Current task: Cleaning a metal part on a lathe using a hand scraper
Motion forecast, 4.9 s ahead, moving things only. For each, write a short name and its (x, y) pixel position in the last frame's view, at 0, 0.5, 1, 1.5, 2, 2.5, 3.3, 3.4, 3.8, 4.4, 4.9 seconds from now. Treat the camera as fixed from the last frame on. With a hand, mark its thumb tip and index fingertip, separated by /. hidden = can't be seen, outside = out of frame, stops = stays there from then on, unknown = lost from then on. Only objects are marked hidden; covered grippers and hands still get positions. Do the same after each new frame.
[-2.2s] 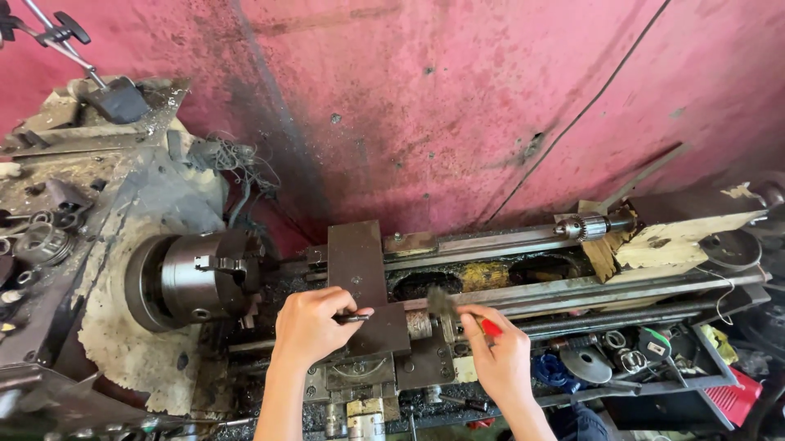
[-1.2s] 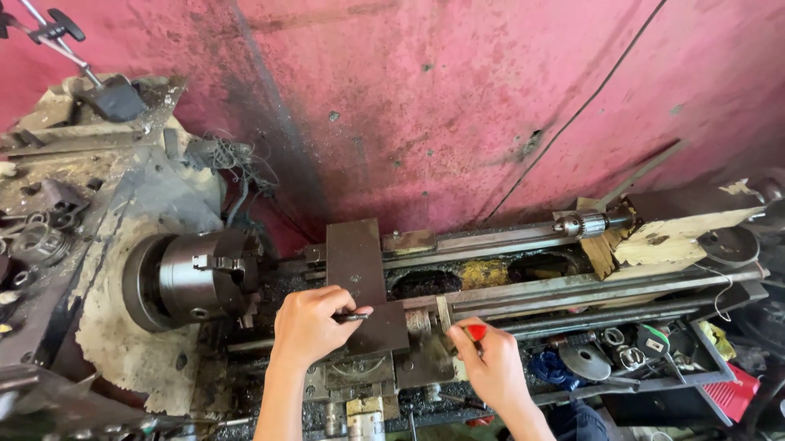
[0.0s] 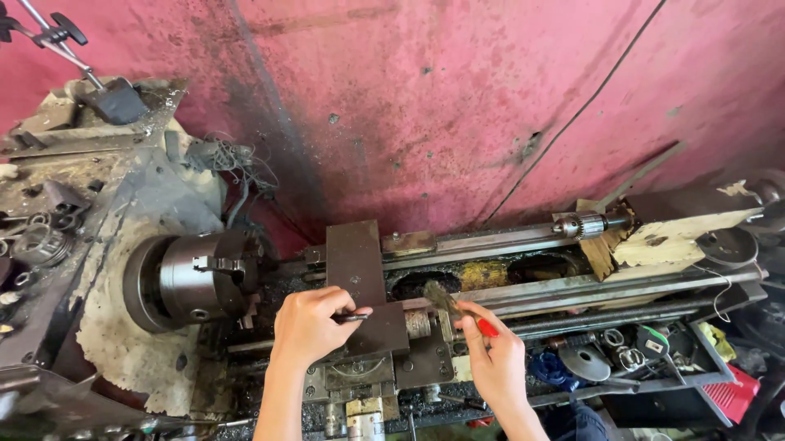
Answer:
red-handled brush: (461, 311) (466, 309) (469, 315) (466, 317) (463, 322) (459, 333) (460, 313) (457, 316) (467, 312) (452, 315) (451, 311)
right hand: (466, 319)/(459, 306) (477, 308)/(467, 303) (481, 312)/(471, 308) (479, 312)/(467, 309) (478, 314)/(465, 319) (467, 320)/(458, 327) (463, 325)/(456, 307) (464, 324)/(456, 308) (473, 321)/(466, 305) (458, 319)/(449, 308) (457, 318)/(446, 307)

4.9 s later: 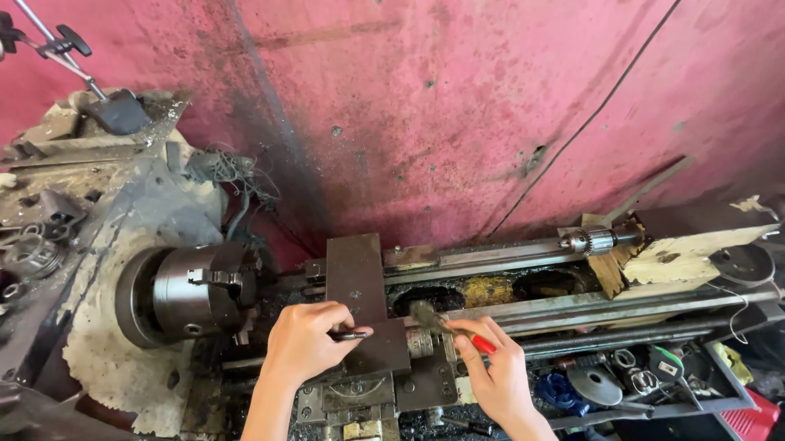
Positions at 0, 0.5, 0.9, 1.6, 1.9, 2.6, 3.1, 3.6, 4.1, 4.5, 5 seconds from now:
red-handled brush: (454, 331) (451, 324) (450, 329) (457, 325) (462, 350) (455, 330) (455, 330) (453, 334) (458, 338) (461, 347) (464, 353)
right hand: (461, 338)/(449, 327) (458, 332)/(447, 320) (457, 329)/(448, 325) (460, 334)/(449, 320) (469, 338)/(458, 342) (461, 338)/(450, 326) (463, 338)/(450, 328) (461, 342)/(450, 330) (467, 349)/(457, 335) (469, 353)/(457, 341) (472, 355)/(458, 346)

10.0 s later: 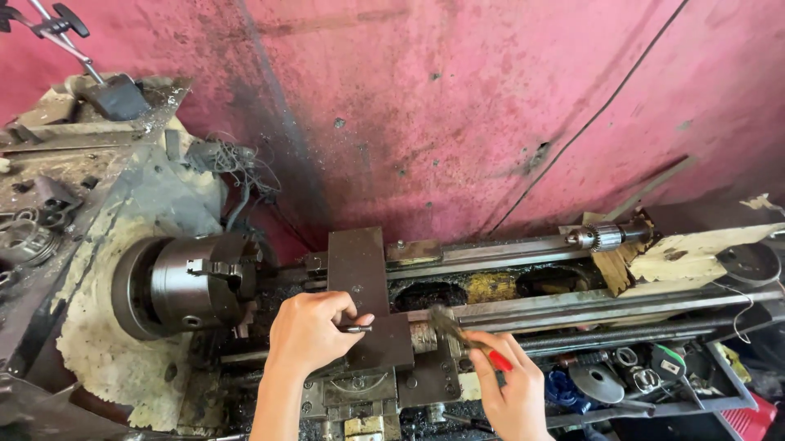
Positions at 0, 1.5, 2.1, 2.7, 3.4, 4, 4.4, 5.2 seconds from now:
red-handled brush: (470, 341) (475, 344) (482, 330) (481, 346) (478, 346) (482, 348) (483, 350) (483, 342)
right hand: (477, 351)/(468, 336) (481, 348)/(471, 340) (490, 340)/(483, 327) (488, 345)/(479, 340) (488, 345)/(479, 339) (488, 344)/(479, 343) (491, 342)/(478, 345) (487, 347)/(482, 335)

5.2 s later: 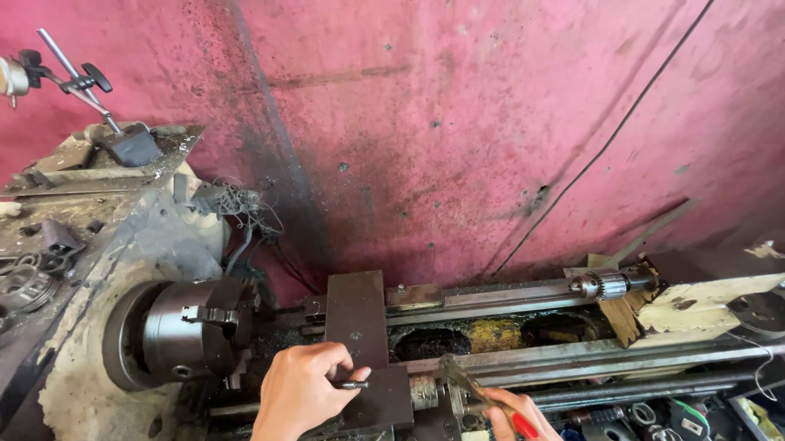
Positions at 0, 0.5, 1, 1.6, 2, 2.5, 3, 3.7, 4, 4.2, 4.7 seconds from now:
red-handled brush: (487, 401) (487, 396) (494, 416) (496, 416) (494, 436) (490, 418) (484, 400) (484, 409) (498, 407) (484, 401) (497, 392)
right hand: (491, 407)/(485, 391) (495, 396)/(483, 393) (502, 410)/(489, 408) (502, 419)/(491, 405) (505, 420)/(493, 428) (499, 417)/(489, 414) (488, 414)/(481, 392) (495, 414)/(482, 404) (507, 415)/(493, 400) (491, 412)/(482, 389) (509, 404)/(495, 384)

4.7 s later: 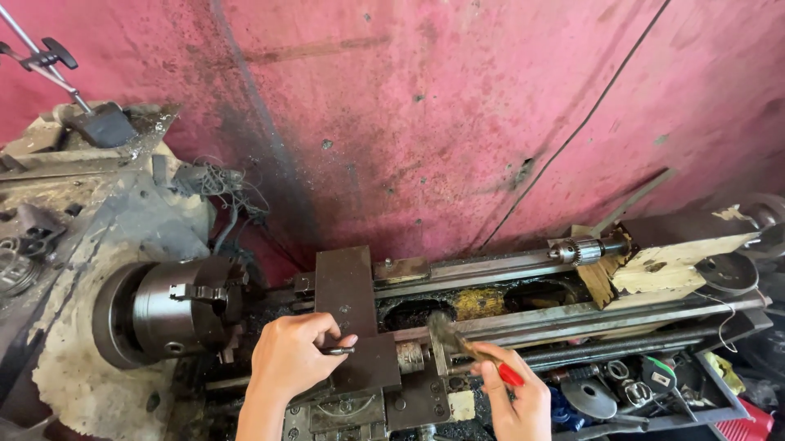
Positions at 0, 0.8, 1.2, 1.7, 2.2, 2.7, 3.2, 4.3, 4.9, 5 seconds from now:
red-handled brush: (476, 353) (471, 361) (469, 382) (465, 355) (465, 342) (447, 335) (419, 312) (452, 324) (477, 322) (466, 331)
right hand: (487, 362)/(475, 346) (479, 377)/(469, 353) (479, 380)/(465, 376) (475, 363)/(465, 349) (474, 340)/(464, 339) (447, 321)/(450, 328) (422, 306)/(420, 312) (450, 316)/(462, 331) (481, 314)/(478, 318) (469, 324)/(466, 325)

